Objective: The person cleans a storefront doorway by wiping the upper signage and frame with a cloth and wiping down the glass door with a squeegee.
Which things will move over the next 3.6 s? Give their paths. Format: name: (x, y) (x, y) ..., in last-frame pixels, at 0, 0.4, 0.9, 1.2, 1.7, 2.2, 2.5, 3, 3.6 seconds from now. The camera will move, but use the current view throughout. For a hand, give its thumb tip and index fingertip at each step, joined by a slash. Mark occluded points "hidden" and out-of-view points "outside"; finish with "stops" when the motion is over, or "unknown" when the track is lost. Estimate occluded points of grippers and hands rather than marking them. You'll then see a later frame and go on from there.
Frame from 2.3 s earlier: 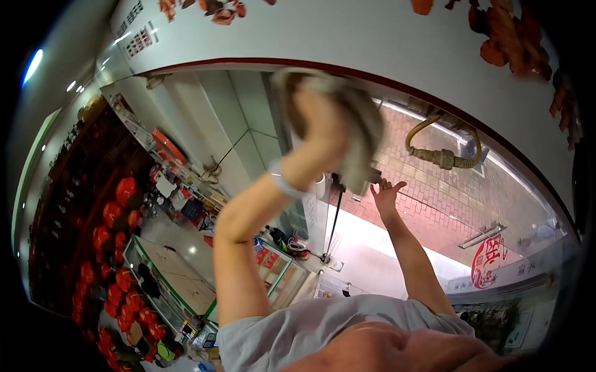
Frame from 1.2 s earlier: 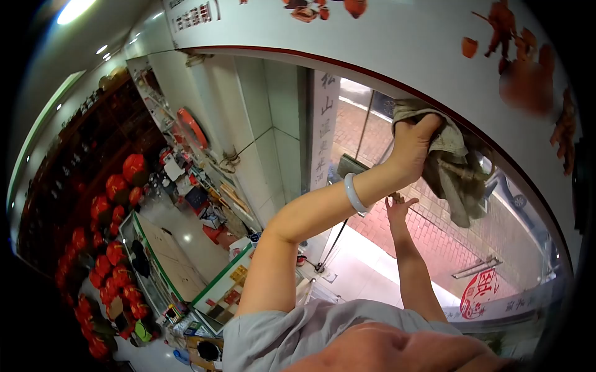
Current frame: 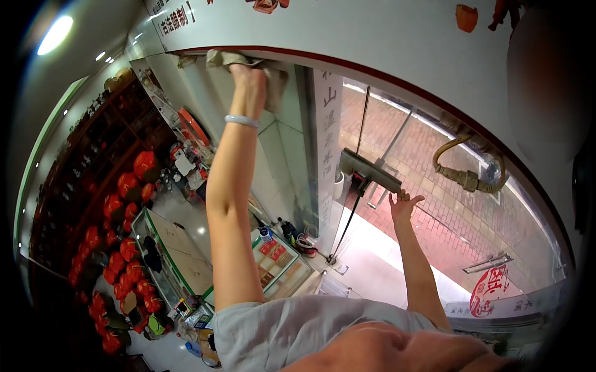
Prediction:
grey-beige cleaning cloth: (256, 73) (349, 162) (319, 239) (345, 222) (376, 225) (495, 243) hidden (479, 158) hidden
left hand: (227, 43)/(244, 34) (345, 128)/(351, 123) (314, 234)/(314, 228) (349, 215)/(348, 209) (384, 205)/(385, 205) (375, 187)/(366, 180) (370, 188)/(364, 184) stops
right hand: (422, 197)/(405, 197) (423, 197)/(405, 194) (423, 197)/(405, 191) (425, 196)/(405, 191) (386, 217)/(379, 213) (507, 255)/(507, 240) unknown

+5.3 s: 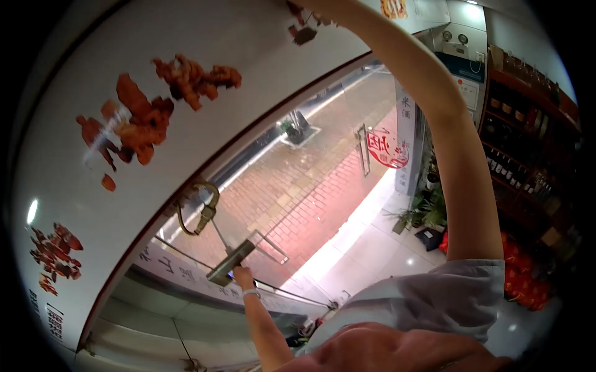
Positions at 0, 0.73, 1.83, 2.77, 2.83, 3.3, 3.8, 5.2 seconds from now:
grey-beige cleaning cloth: hidden (344, 6) outside outside outside outside (286, 22) (349, 8)

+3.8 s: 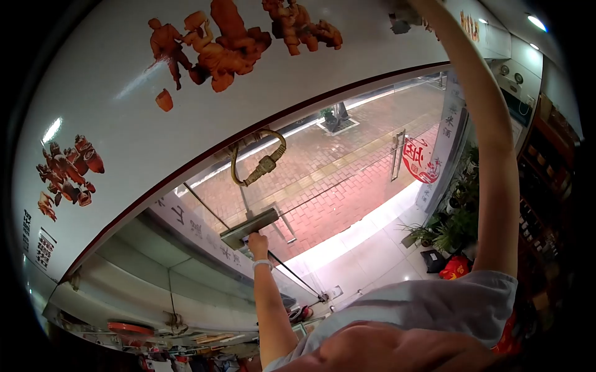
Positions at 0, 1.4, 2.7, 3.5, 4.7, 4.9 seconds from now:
grey-beige cleaning cloth: (402, 9) (442, 18) outside (93, 125) (48, 147) (75, 194)

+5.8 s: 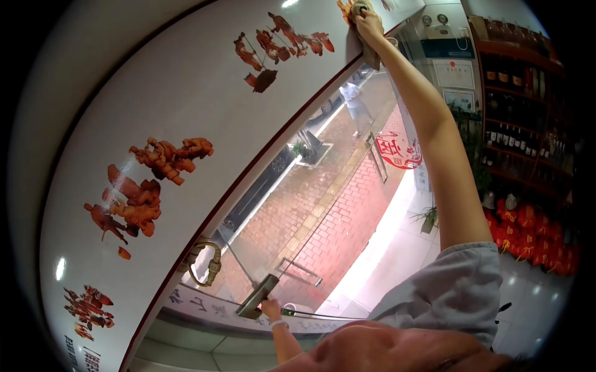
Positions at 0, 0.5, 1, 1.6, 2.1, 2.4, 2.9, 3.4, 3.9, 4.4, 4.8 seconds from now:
grey-beige cleaning cloth: (367, 33) (291, 111) (362, 87) (316, 121) (222, 227) (250, 231) (272, 154) (219, 238) (188, 293) (227, 322) (256, 339)
right hand: (354, 15)/(357, 10) (260, 133)/(256, 119) (372, 68)/(361, 69) (280, 87)/(281, 82) (204, 221)/(197, 206) (228, 227)/(218, 214) (318, 147)/(323, 130) (192, 239)/(184, 223) (153, 296)/(149, 292) unknown

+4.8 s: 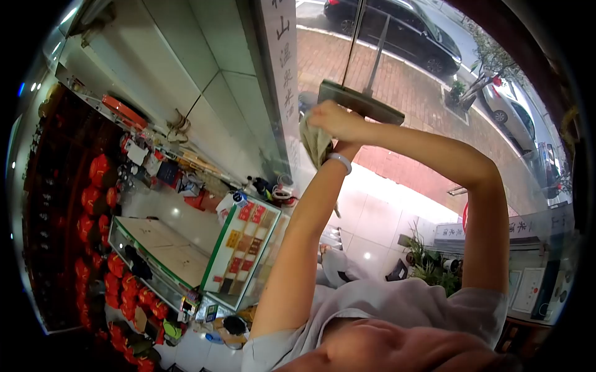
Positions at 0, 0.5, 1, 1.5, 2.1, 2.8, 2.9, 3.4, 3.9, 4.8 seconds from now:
grey-beige cleaning cloth: (316, 141) (277, 200) (350, 116) (352, 121) (354, 120) (235, 204) (218, 199) hidden (84, 11) hidden
left hand: (358, 124)/(355, 120) (358, 123)/(354, 122) (360, 118)/(360, 106) (365, 128)/(365, 120) (351, 113)/(353, 118) (218, 181)/(232, 184) (189, 173)/(202, 170) unknown
right hand: (307, 123)/(310, 126) (309, 199)/(301, 183) (379, 109)/(376, 102) (376, 128)/(373, 130) (366, 126)/(366, 132) (344, 109)/(351, 107) (345, 111)/(351, 109) (346, 116)/(349, 109) (348, 118)/(351, 118) (349, 120)/(352, 116)

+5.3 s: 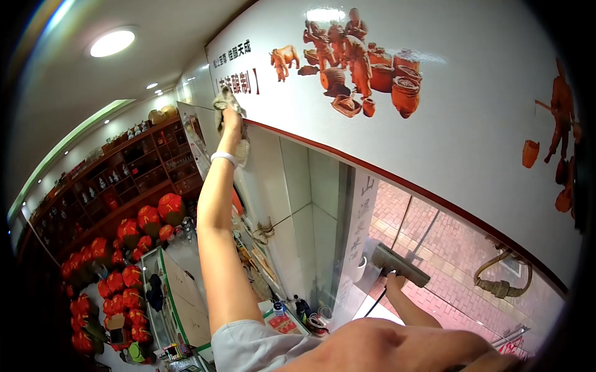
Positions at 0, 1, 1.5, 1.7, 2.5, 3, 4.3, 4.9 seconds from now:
grey-beige cleaning cloth: (230, 112) (226, 55) (171, 96) (200, 75) (191, 167) (252, 60) (267, 141) (240, 122)
left hand: (230, 97)/(238, 99) (210, 24)/(211, 26) outside outside/(190, 6) (187, 95)/(187, 92) (262, 58)/(260, 53) (275, 137)/(271, 128) (236, 108)/(247, 112)

